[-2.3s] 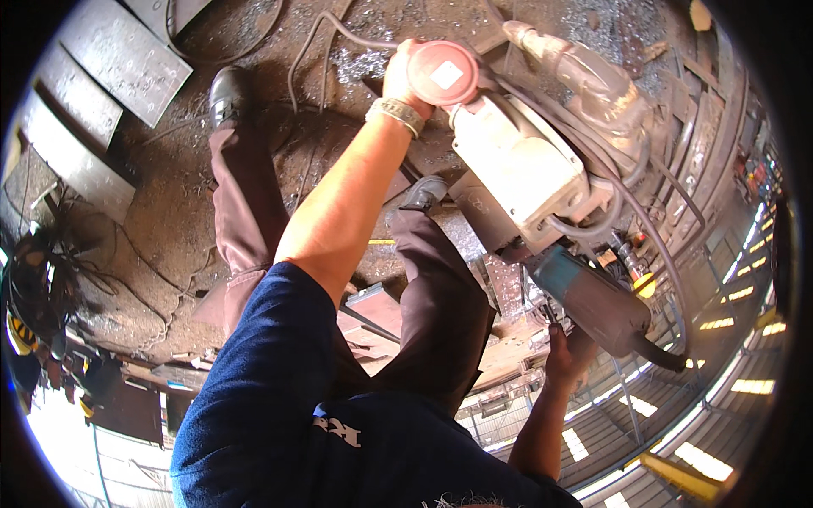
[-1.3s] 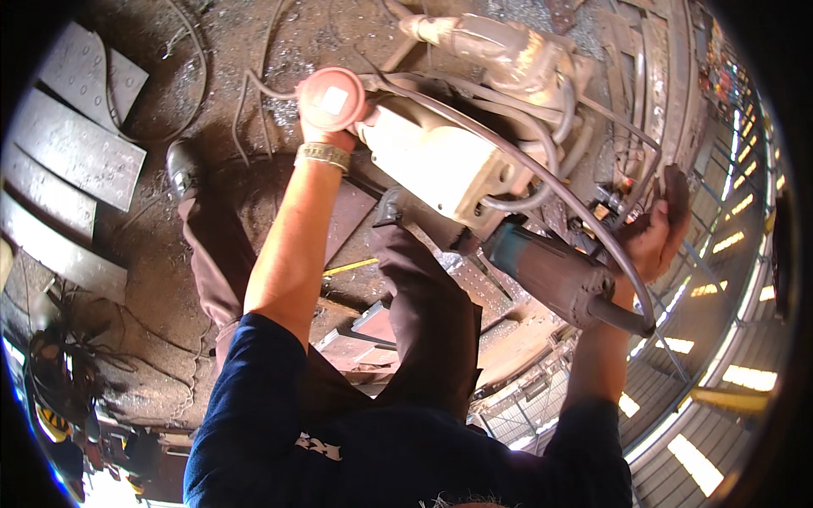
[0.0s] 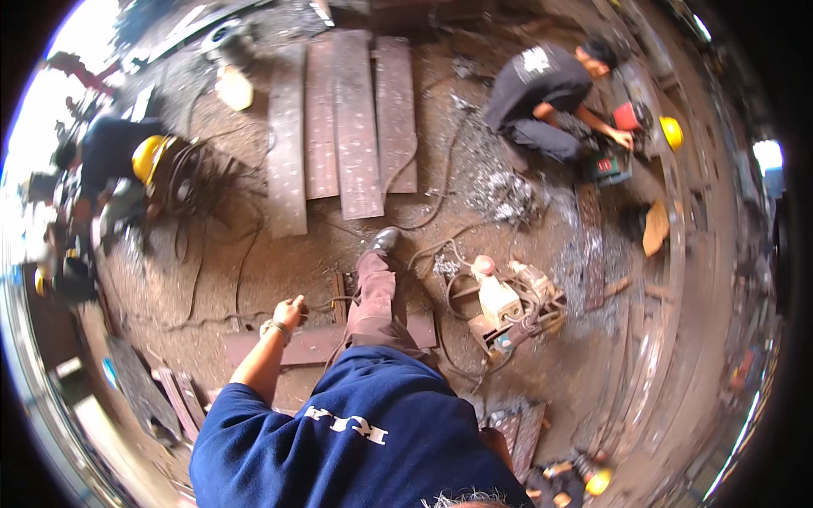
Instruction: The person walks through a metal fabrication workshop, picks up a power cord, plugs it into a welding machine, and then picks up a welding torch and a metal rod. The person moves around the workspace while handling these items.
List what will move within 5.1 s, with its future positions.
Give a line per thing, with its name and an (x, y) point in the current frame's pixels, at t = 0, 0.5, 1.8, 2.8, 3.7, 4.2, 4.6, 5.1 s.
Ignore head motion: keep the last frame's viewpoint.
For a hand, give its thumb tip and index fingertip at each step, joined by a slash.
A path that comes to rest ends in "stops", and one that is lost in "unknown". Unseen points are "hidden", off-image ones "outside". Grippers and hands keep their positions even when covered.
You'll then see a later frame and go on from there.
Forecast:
left hand: (299, 295)/(302, 307) (310, 370)/(308, 375) (335, 390)/(341, 391) (237, 406)/(242, 404) (179, 392)/(183, 392) (131, 395)/(133, 397) (97, 377)/(99, 378) (97, 352)/(100, 354)
right hand: (479, 430)/(484, 427) (501, 345)/(503, 330) (387, 165)/(387, 157) (183, 211)/(185, 203) (92, 269)/(95, 264) (90, 266)/(93, 258) (72, 278)/(74, 274) (47, 264)/(48, 260)

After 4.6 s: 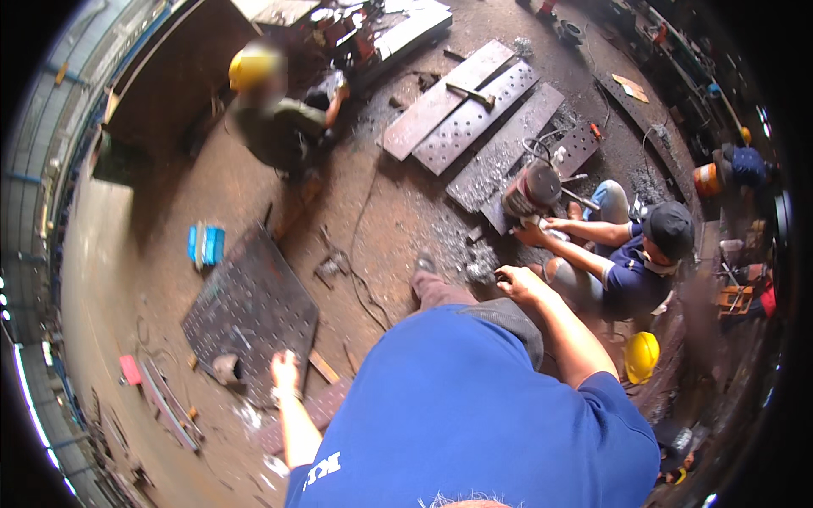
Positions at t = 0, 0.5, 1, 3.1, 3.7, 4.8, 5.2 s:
left hand: (292, 354)/(292, 356) (316, 308)/(316, 312) (316, 118)/(317, 122) outside outside outside outside
right hand: (500, 286)/(497, 275) (450, 143)/(449, 132) (481, 82)/(484, 80) outside outside outside outside

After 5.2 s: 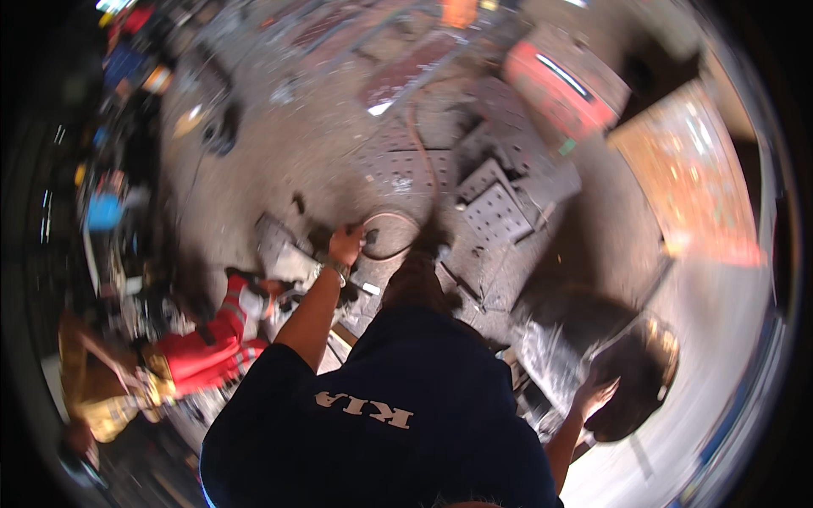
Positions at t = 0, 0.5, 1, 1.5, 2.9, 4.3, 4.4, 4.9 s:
left hand: (358, 232)/(360, 236) (372, 386)/(371, 389) (329, 371)/(333, 370) (440, 404)/(448, 405) (418, 408)/(422, 410) stops
right hand: (593, 370)/(612, 372) (567, 342)/(576, 334) (505, 251)/(501, 240) (489, 204)/(483, 197) (375, 218)/(373, 213) (443, 237)/(449, 230) (450, 237)/(454, 233) (459, 235)/(465, 233)

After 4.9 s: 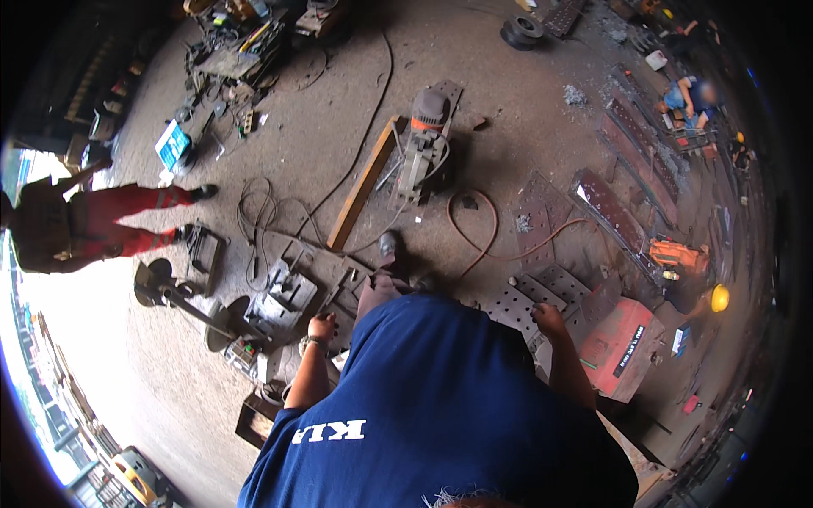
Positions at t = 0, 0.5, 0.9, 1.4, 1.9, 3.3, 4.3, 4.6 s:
left hand: (335, 312)/(337, 316) (333, 291)/(331, 293) (319, 297)/(318, 299) (314, 284)/(311, 285) (386, 227)/(385, 223) (411, 171)/(405, 171) (470, 191)/(464, 191) (483, 212)/(477, 212)
right hand: (534, 311)/(533, 314) (521, 329)/(524, 326) (523, 327)/(527, 322) (483, 379)/(486, 378) (463, 399)/(468, 396) (531, 337)/(532, 338) (455, 381)/(454, 383) (425, 365)/(424, 367)

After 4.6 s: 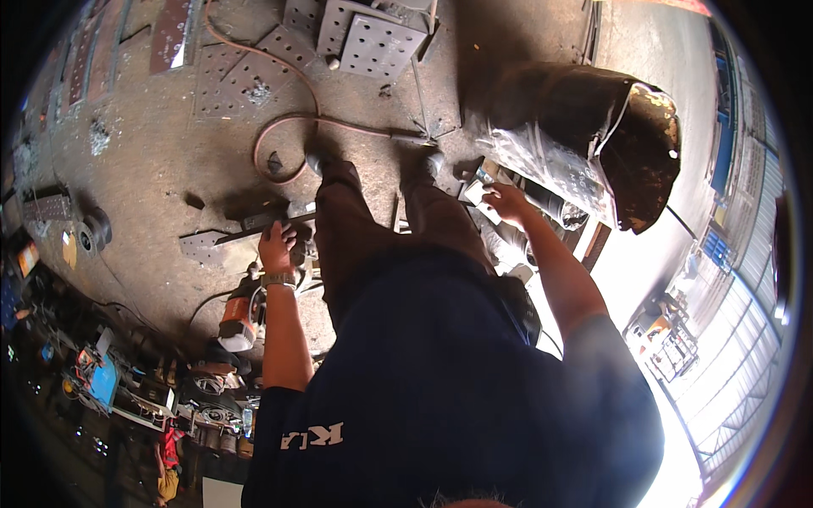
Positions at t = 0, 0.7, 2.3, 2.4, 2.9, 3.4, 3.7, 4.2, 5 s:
welding torch (electrode holder) with cable: (409, 137) (409, 137) (433, 117) (436, 106) (315, 59) (213, 86) (150, 155) (123, 182) (145, 198)
left hand: (279, 222)/(283, 222) (382, 148)/(383, 136) (400, 147)/(399, 139) (395, 143)/(390, 136) (266, 119)/(282, 109) (215, 188)/(220, 189) (217, 188)/(210, 184) (143, 194)/(154, 196) (156, 213)/(165, 216)
right hand: (482, 195)/(484, 185) (435, 181)/(435, 183) (425, 150)/(417, 144) (433, 133)/(418, 129) (298, 156)/(291, 135) (224, 170)/(220, 157) (173, 215)/(172, 200) (254, 28)/(264, 19) (243, 7)/(256, 5)

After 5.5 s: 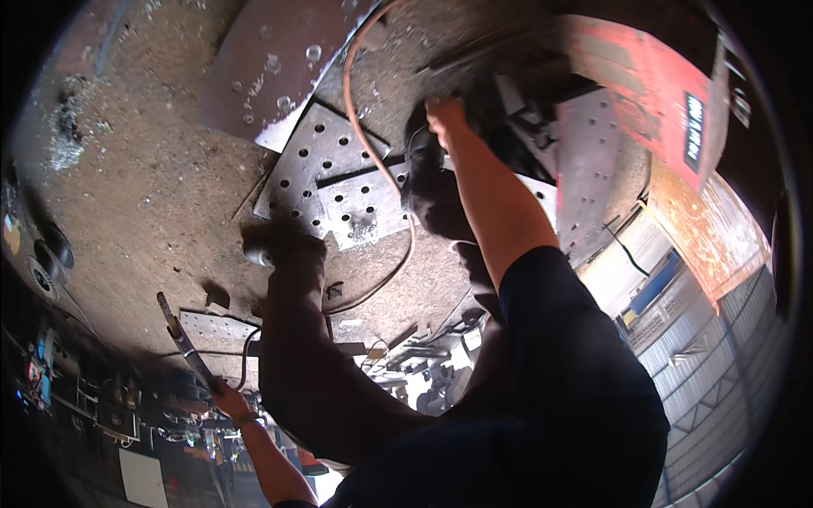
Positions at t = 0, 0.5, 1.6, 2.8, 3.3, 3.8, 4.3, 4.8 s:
welding torch (electrode holder) with cable: (191, 352) (204, 334) (212, 337) (239, 441) (249, 439) (223, 446) (202, 448) (211, 463)
thin metal welding rods: (460, 58) (398, 61) (214, 215) (182, 141) hidden hidden hidden (128, 496)
left hand: (216, 386)/(218, 387) (222, 363)/(221, 370) (229, 377)/(223, 380) (288, 458)/(291, 453) (284, 452)/(292, 447) (246, 460)/(258, 456) (212, 456)/(220, 451) (198, 467)/(199, 459)
right hand: (411, 110)/(414, 108) (412, 95)/(415, 80) (245, 196)/(249, 192) (598, 301)/(377, 192) unknown

